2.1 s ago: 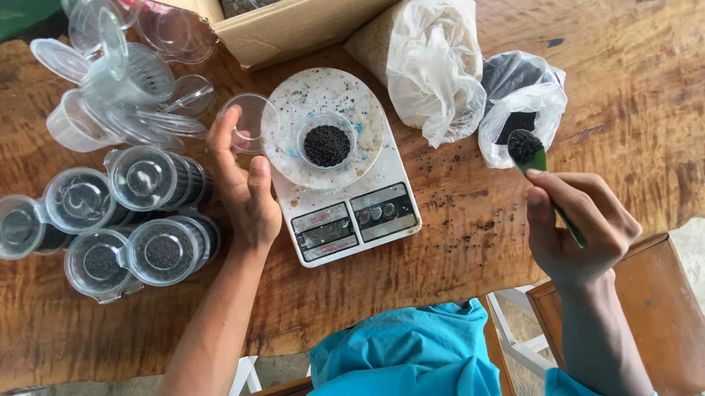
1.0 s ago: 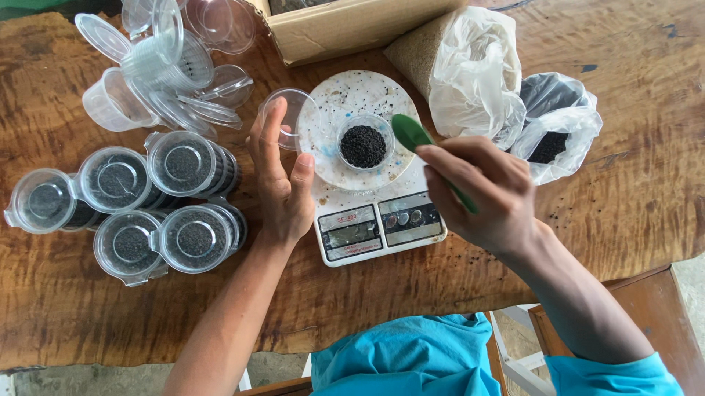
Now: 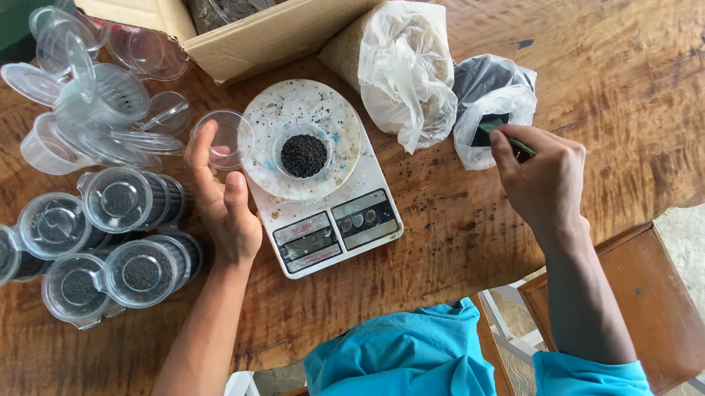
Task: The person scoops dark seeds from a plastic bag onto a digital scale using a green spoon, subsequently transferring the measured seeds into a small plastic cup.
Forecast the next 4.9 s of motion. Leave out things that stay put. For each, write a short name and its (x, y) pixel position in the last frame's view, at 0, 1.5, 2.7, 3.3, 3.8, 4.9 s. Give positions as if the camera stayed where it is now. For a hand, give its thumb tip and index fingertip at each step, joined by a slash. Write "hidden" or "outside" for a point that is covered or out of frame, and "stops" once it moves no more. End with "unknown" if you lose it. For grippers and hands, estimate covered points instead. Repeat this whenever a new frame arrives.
green plastic spoon: (511, 140) (409, 201) (563, 85) (554, 115) (544, 124) (554, 138)
small plastic bag of dark seeds: (493, 110) (493, 110) (493, 110) (493, 114) (493, 148) (494, 153)
left hand: (232, 179)/(210, 129) (233, 180)/(209, 133) (264, 185)/(217, 137) (403, 240)/(396, 209) (473, 171)/(448, 145) (467, 160)/(460, 153)
right hand: (496, 134)/(496, 137) (401, 205)/(399, 195) (550, 93)/(534, 82) (523, 118)/(534, 103) (536, 139)/(542, 121) (533, 150)/(546, 135)

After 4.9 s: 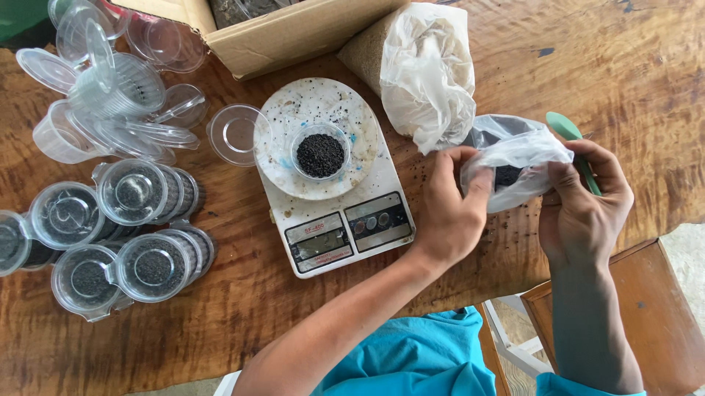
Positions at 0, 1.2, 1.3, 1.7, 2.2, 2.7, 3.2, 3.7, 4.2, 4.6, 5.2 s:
green plastic spoon: (576, 151) (555, 150) (546, 152) (534, 150) (535, 150) (613, 174) (546, 157) (560, 149) (583, 182) (523, 215) (510, 202)
small plastic bag of dark seeds: (513, 163) (506, 173) (507, 175) (504, 174) (505, 170) (501, 168) (496, 160) (504, 159) (503, 162) (497, 159) (497, 159)
left hand: (487, 169)/(479, 161) (484, 162)/(478, 198) (487, 163)/(469, 201) (502, 182)/(473, 189) (483, 177)/(487, 179) (473, 168)/(486, 164) (487, 175)/(488, 161) (476, 169)/(490, 154) (470, 185)/(489, 166) (361, 213)/(368, 204) (229, 168)/(188, 145)
right hand: (554, 161)/(568, 147) (535, 181)/(545, 153) (542, 177)/(540, 157) (539, 163)/(533, 176) (543, 161)/(539, 179) (543, 179)/(547, 184) (498, 177)/(514, 166) (499, 183)/(526, 156) (506, 229)/(547, 181) (522, 235)/(512, 194) (514, 227)/(507, 196)

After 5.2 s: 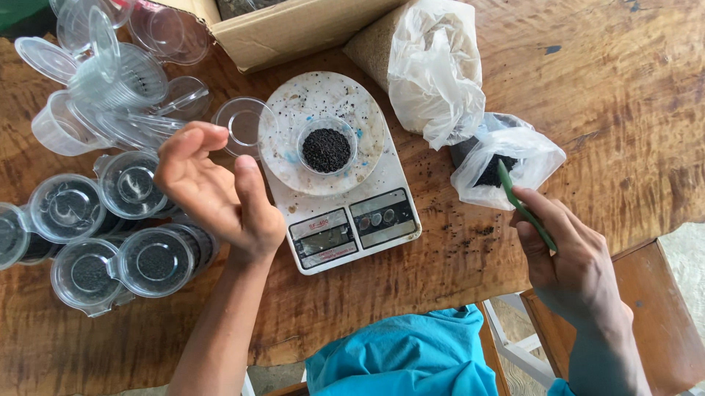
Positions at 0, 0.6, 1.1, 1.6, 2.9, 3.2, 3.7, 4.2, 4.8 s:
green plastic spoon: (520, 200) (510, 199) (514, 199) (521, 197) (359, 171) (381, 172) (526, 143) (524, 117) (544, 190)
small plastic bag of dark seeds: (506, 160) (506, 160) (506, 160) (506, 160) (506, 160) (506, 160) (494, 156) (491, 145) (516, 141)
left hand: (240, 161)/(199, 137) (220, 152)/(184, 122) (212, 146)/(181, 119) (206, 145)/(193, 116) (193, 140)/(224, 112) stops
right hand: (524, 225)/(517, 194) (502, 200)/(501, 196) (493, 185)/(496, 182) (504, 186)/(506, 183) (355, 172)/(347, 164) (377, 169)/(366, 161) (477, 197)/(511, 134) (459, 154)/(517, 112) (521, 187)/(520, 180)

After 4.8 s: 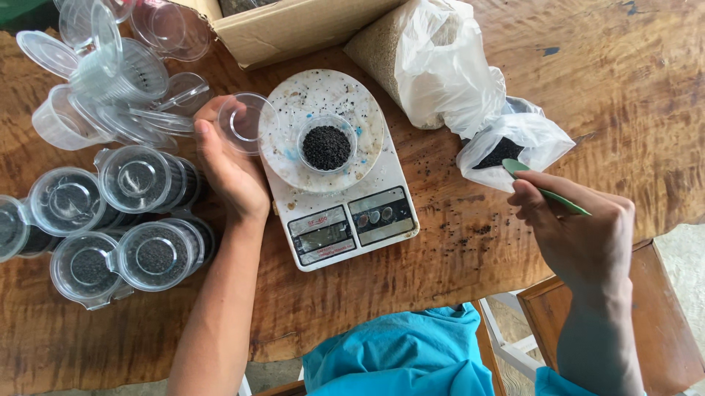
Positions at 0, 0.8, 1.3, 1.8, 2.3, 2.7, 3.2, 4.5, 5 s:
green plastic spoon: (543, 187) (520, 175) (528, 196) (420, 215) (356, 165) (386, 171) (526, 205) (524, 194) (494, 222)
right hand: (521, 184)/(520, 177) (501, 162)/(506, 151) (508, 183)/(511, 173) (399, 213)/(396, 198) (349, 164)/(333, 153) (376, 163)/(361, 151) (502, 193)/(500, 187) (506, 180)/(509, 169) (475, 209)/(472, 198)

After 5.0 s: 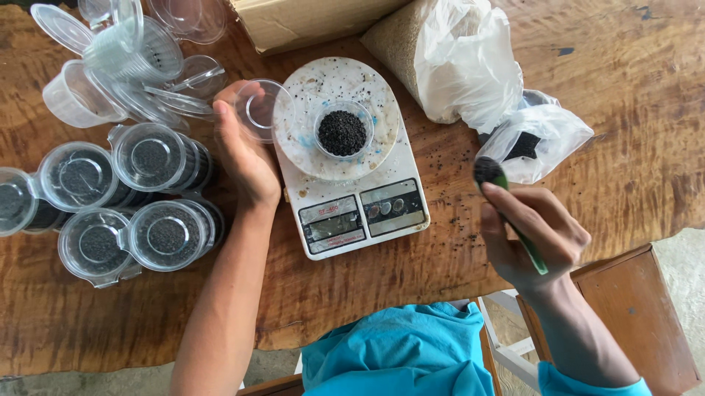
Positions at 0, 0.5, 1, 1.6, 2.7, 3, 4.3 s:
green plastic spoon: (509, 213) (384, 154) (434, 160) (566, 183) (542, 179) (546, 188) (372, 156)
right hand: (491, 201)/(488, 189) (376, 147)/(357, 138) (424, 150)/(405, 139) (541, 171)/(534, 170) (524, 160)/(528, 153) (527, 173)/(532, 164) (372, 147)/(349, 145)

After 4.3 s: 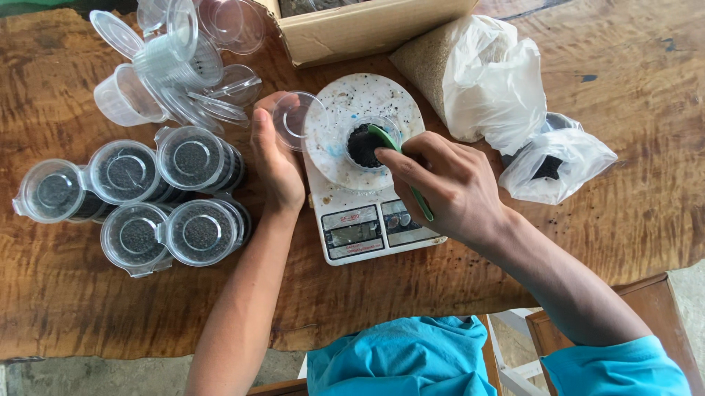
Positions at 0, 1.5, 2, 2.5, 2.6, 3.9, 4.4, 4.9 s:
green plastic spoon: (403, 169) (561, 192) (563, 195) (572, 211) (578, 222) (421, 170) (597, 210) (569, 196)
right hand: (403, 161)/(382, 157) (543, 180)/(541, 177) (547, 180)/(547, 168) (554, 201)/(560, 190) (558, 209)/(564, 198) (418, 159)/(393, 152) (567, 198)/(564, 186) (542, 185)/(541, 183)

